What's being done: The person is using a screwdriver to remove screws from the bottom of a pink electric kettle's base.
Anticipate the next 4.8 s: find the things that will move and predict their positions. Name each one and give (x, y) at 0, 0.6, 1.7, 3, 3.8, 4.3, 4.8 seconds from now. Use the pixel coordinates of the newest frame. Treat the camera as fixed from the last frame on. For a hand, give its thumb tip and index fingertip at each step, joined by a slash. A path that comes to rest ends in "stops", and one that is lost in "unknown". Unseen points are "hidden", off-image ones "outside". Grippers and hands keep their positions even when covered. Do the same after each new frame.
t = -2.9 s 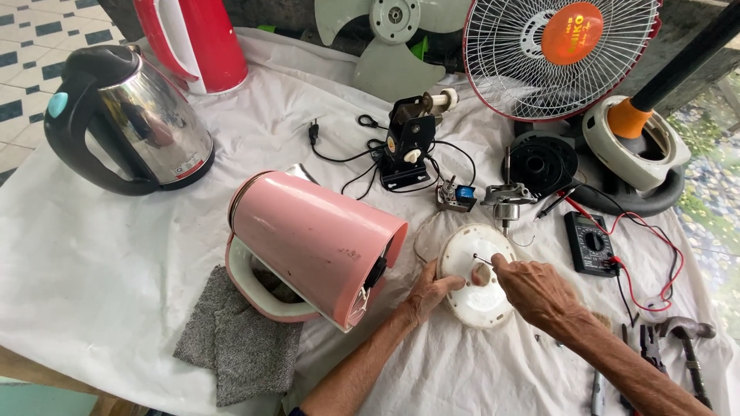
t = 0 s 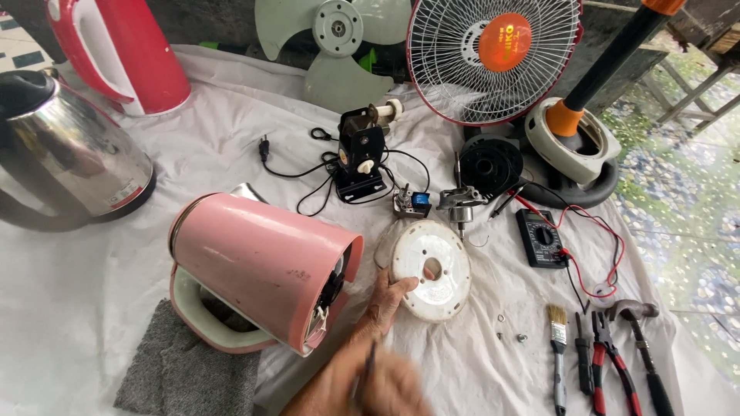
thin metal screwdriver: (369, 364) (447, 270) (443, 263) (446, 258) (446, 260) (445, 261) (437, 258)
left hand: (420, 279)/(416, 266) (426, 276)/(420, 274) (427, 277)/(420, 274) (442, 266)/(428, 279) (436, 280)/(418, 263) (429, 281)/(421, 268) (424, 281)/(415, 267)
right hand: outside (452, 279)/(450, 269) (450, 271)/(446, 262) (447, 261)/(444, 272) (445, 262)/(445, 272) (456, 269)/(456, 271) (461, 267)/(457, 264)

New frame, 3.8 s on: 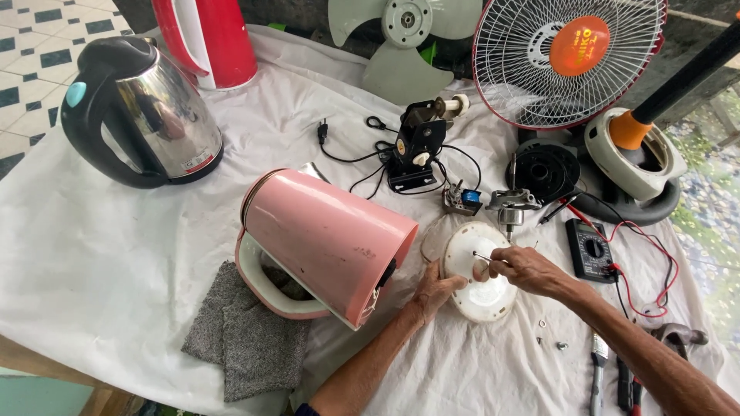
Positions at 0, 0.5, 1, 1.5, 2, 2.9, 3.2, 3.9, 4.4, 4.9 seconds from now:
thin metal screwdriver: (491, 261) (492, 261) (483, 258) (499, 264) (487, 258) (504, 265) (507, 270) (500, 269) stops
left hand: (481, 279)/(462, 260) (475, 279)/(467, 265) (471, 278)/(461, 263) (478, 269)/(467, 266) (476, 278)/(461, 267) (473, 278)/(464, 265) (481, 275)/(467, 273) (480, 282)/(464, 267) (466, 281)/(466, 268) (465, 280)/(467, 267)
right hand: (490, 263)/(488, 273) (503, 271)/(502, 273) (508, 269)/(503, 266) (498, 261)/(486, 268) (506, 266)/(498, 268) (507, 278)/(497, 264) (511, 286)/(503, 264) (508, 282)/(497, 264) (507, 281)/(498, 265) (505, 275)/(495, 265)

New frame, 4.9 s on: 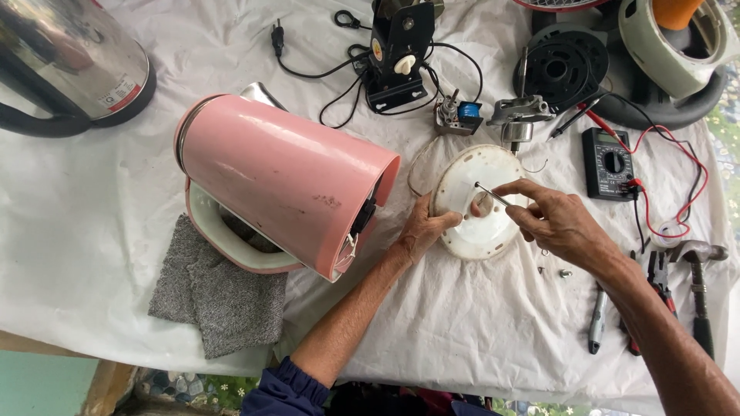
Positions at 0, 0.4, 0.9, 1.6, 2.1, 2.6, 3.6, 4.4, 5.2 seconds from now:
left hand: (459, 215)/(462, 198) (459, 217)/(468, 200) (458, 219)/(464, 195) (460, 216)/(465, 190) (457, 212)/(460, 194) (480, 210)/(460, 190) (459, 213)/(460, 199) (458, 217)/(448, 189) (458, 220)/(456, 195)
right hand: (506, 208)/(494, 195) (506, 205)/(489, 198) (510, 201)/(496, 199) (505, 197)/(494, 194) (511, 204)/(491, 190) (520, 210)/(502, 191) (516, 208)/(497, 198) (510, 205)/(493, 202) (533, 211)/(497, 192)

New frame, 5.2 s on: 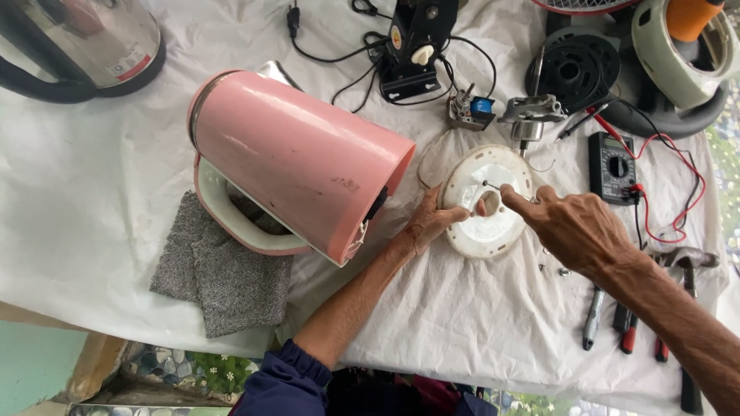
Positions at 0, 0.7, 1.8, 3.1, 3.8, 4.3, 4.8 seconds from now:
thin metal screwdriver: (501, 190) (505, 190) (508, 194) (505, 190) (555, 227) (556, 228) (567, 234)
left hand: (467, 212)/(464, 189) (471, 208)/(462, 188) (470, 210)/(473, 192) (470, 210)/(474, 193) (491, 212)/(472, 195) (485, 215)/(468, 195) (481, 212)/(474, 184)
right hand: (541, 208)/(507, 187) (516, 199)/(505, 198) (518, 203)/(510, 186) (534, 204)/(533, 201) (545, 236)/(542, 228) (541, 236)/(541, 229) (547, 242)/(558, 227)

